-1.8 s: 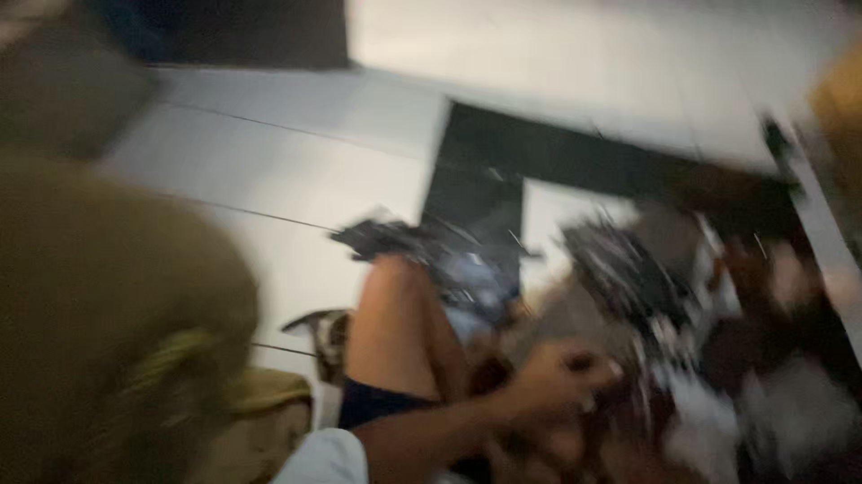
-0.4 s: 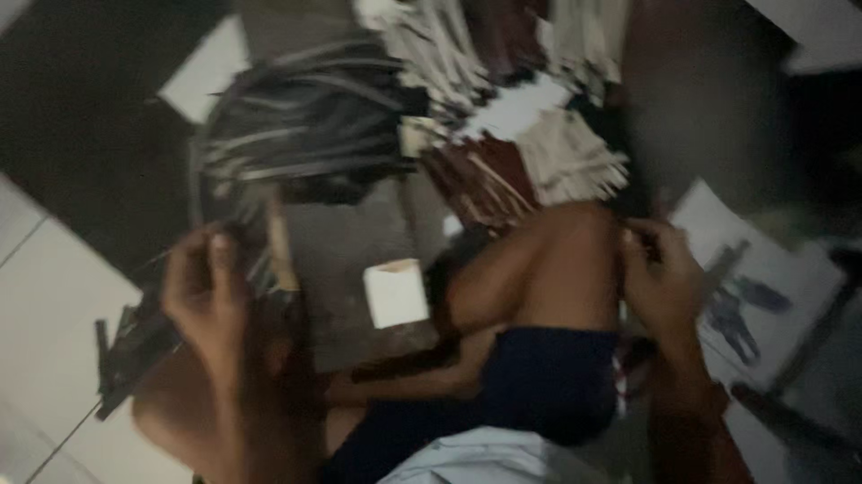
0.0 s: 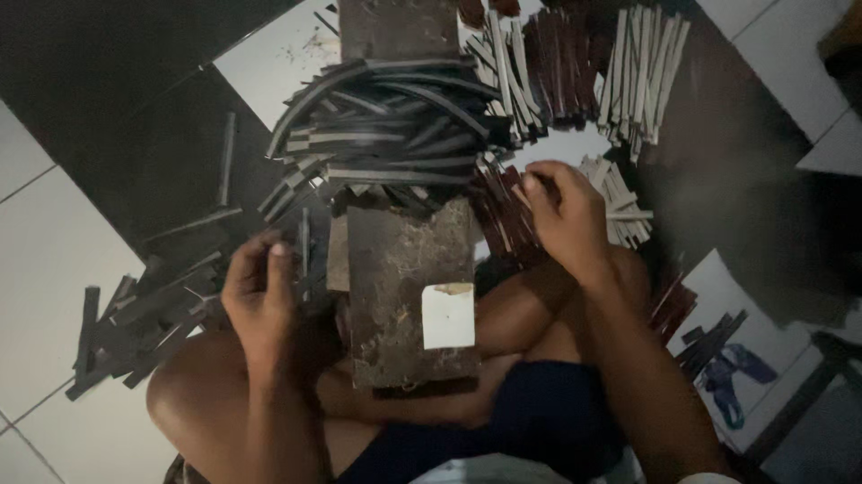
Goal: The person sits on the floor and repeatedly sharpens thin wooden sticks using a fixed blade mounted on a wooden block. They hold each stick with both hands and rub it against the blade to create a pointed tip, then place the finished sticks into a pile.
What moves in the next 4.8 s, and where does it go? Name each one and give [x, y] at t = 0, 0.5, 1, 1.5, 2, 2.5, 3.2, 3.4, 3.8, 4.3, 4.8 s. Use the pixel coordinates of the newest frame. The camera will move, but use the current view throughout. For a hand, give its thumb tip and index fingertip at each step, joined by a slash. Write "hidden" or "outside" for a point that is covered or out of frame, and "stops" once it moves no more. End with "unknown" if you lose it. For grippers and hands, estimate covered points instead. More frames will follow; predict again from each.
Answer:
black strip with grey stripe: [451, 118] [443, 109] [423, 304] [425, 304] [428, 312] [419, 333] [397, 327] [377, 330] [370, 325] [380, 328] hidden
reddish-brown strip: hidden hidden hidden hidden hidden hidden [436, 323] [375, 328] [364, 322] [373, 327] [396, 329]
left hand: [278, 247]/[278, 237] [295, 250]/[296, 244] [325, 298]/[325, 271] [363, 290]/[356, 262] [393, 324]/[398, 294] [372, 352]/[370, 328] [363, 327]/[347, 309] [342, 324]/[342, 310] [334, 326]/[343, 310] [352, 326]/[344, 308] [365, 346]/[365, 322]
right hand: [526, 181]/[530, 166] [477, 144]/[488, 125] [477, 338]/[480, 319] [525, 202]/[532, 187] [521, 202]/[527, 195] [527, 208]/[526, 195] [460, 325]/[458, 306] [399, 331]/[400, 320] [388, 322]/[391, 315] [394, 327]/[394, 317] [426, 326]/[438, 319]

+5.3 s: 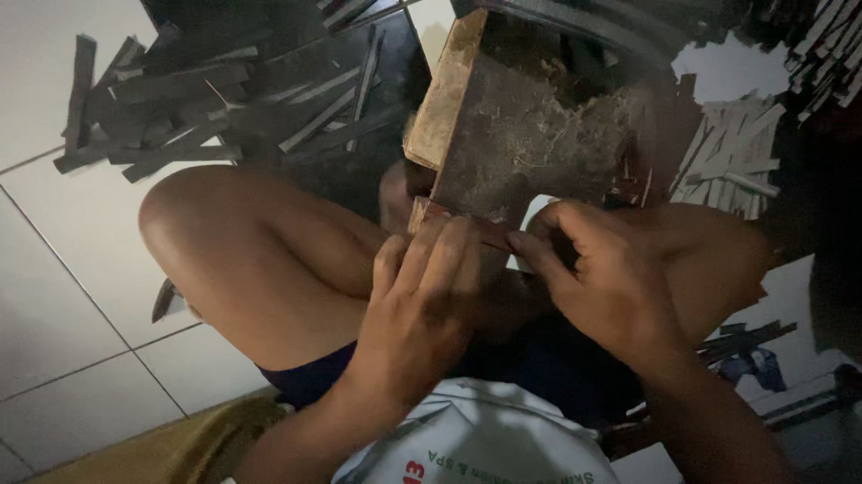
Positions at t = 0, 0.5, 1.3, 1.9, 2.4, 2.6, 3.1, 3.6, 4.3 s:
reddish-brown strip: [488, 233] [504, 243] [504, 244] [522, 247] [505, 243] [514, 239] [579, 288] [588, 380] hidden
left hand: [469, 293]/[478, 230] [519, 311]/[495, 239] [520, 311]/[544, 257] [569, 315]/[579, 262] [541, 309]/[569, 264] [554, 335]/[573, 303] [613, 370]/[602, 357] [624, 324]/[617, 321] [604, 345]/[605, 321]
right hand: [518, 241]/[535, 235] [571, 259]/[575, 255] [577, 266]/[578, 255] [613, 257]/[600, 240] [570, 263]/[556, 269] [596, 285]/[581, 276] [599, 367]/[587, 356] [570, 423]/[567, 419] [750, 351]/[751, 347]

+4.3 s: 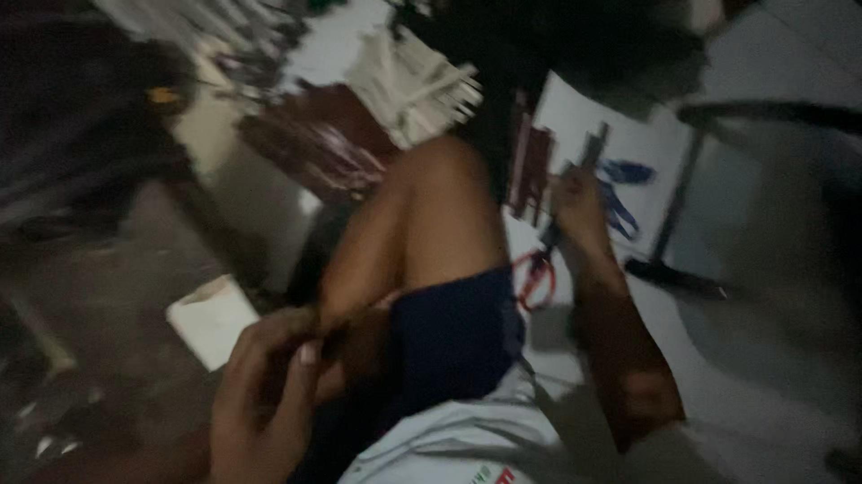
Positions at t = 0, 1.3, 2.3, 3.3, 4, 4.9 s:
black strip with grey stripe: hidden [13, 202] [65, 186] [130, 378] hidden hidden
reddish-brown strip: hidden hidden hidden [180, 332] [137, 366] [153, 362]
left hand: [309, 345]/[310, 321] outside outside [102, 400]/[66, 391] [88, 394]/[78, 375] [128, 413]/[105, 381]
right hand: [556, 181]/[562, 175] [97, 166]/[73, 139] [314, 110]/[329, 91] [202, 320]/[205, 306] [171, 345]/[185, 336] [193, 339]/[209, 322]

